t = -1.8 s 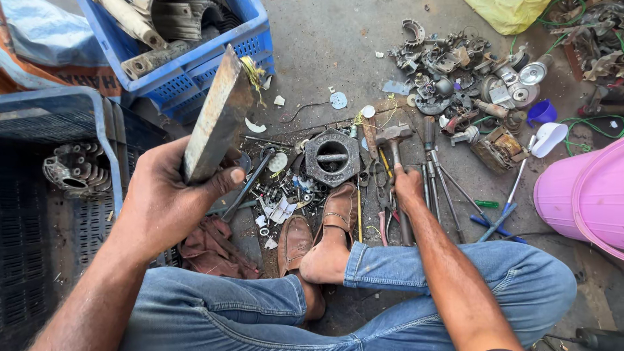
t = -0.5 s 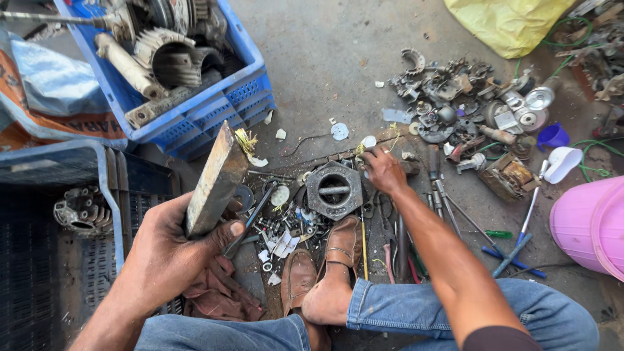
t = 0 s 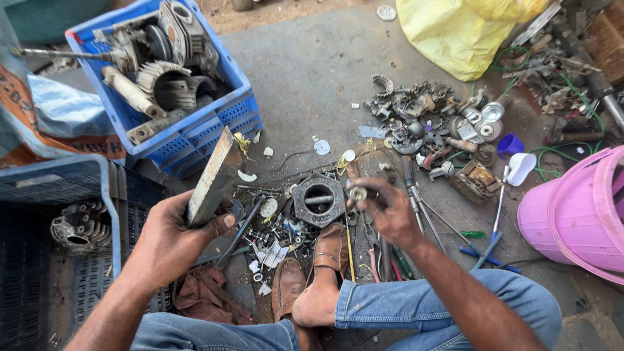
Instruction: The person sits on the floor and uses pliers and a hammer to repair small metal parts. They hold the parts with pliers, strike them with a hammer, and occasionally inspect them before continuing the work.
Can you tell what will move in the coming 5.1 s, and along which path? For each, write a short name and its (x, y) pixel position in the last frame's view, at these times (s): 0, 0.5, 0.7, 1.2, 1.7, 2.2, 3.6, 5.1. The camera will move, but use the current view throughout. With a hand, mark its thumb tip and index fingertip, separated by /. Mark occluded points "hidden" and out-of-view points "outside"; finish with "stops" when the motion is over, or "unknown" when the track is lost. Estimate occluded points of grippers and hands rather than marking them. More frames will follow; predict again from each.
flat metal faucet spout: (213, 179) (211, 177) (209, 177) (210, 176) (210, 177) (209, 177) (212, 179) (229, 182)
small green and brass valve cartridge: (358, 195) (365, 210) (368, 209) (374, 208) (374, 211) (375, 208) (355, 180) (333, 189)
right hand: (358, 205)/(355, 185) (362, 224)/(370, 201) (364, 223)/(375, 200) (367, 223)/(377, 200) (367, 226)/(379, 202) (377, 219)/(386, 200) (347, 188)/(352, 175) (337, 195)/(342, 180)

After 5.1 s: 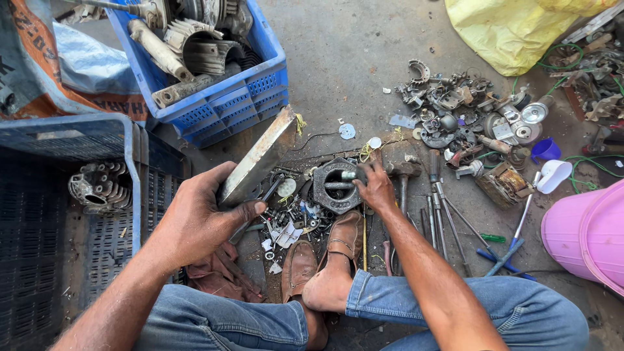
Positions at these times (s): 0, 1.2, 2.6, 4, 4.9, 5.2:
flat metal faucet spout: (256, 158) (265, 165) (263, 161) (245, 136) (243, 127) (257, 125)
small green and brass valve cartridge: (350, 175) hidden hidden (398, 290) (384, 259) (381, 253)
left hand: (267, 209)/(253, 183) (268, 212)/(256, 190) (269, 206)/(254, 187) (255, 186)/(241, 167) (255, 176)/(245, 159) (269, 173)/(257, 148)
right hand: (353, 181)/(360, 167) (331, 189)/(336, 183) (344, 168)/(351, 159) (411, 220)/(402, 196) outside (416, 213)/(401, 188)

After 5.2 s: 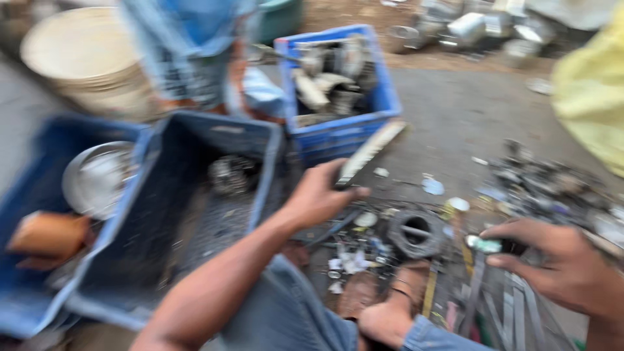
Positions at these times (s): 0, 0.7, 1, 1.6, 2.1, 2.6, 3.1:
flat metal faucet spout: (369, 154) (400, 154) (378, 147) (412, 243) (417, 251) (423, 253) (422, 257)
small green and brass valve cartridge: (485, 245) (248, 208) stops
left hand: (367, 194)/(361, 173) (387, 197)/(376, 167) (377, 189)/(367, 175) (387, 261)/(392, 252) (387, 271)/(382, 257) (384, 263)/(384, 259) (387, 264)/(383, 271)
right hand: (496, 274)/(484, 245) (372, 225)/(375, 200) (411, 249)/(408, 230) (446, 260)/(459, 224) (450, 263)/(469, 234) (451, 266)/(475, 242) (453, 262)/(477, 246)

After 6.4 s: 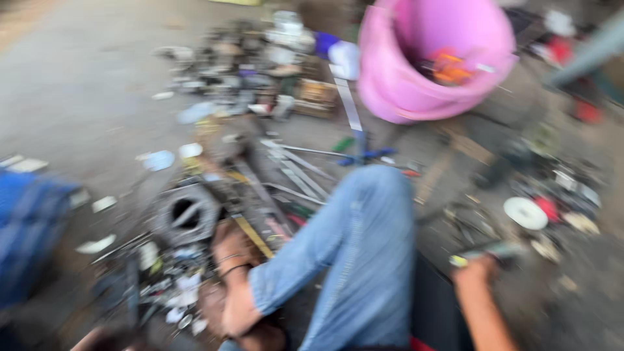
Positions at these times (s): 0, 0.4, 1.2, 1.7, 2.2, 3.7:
flat metal faucet spout: (487, 254) (342, 159) outside outside outside hidden
left hand: (130, 328)/(129, 324) (164, 333)/(162, 307) (158, 316)/(151, 290) (125, 298)/(116, 278) (52, 303)/(35, 271) outside
right hand: (490, 242)/(481, 250) (372, 156)/(359, 163) (141, 42)/(162, 51) (248, 205)/(240, 193) (246, 194)/(243, 181) (270, 204)/(264, 187)

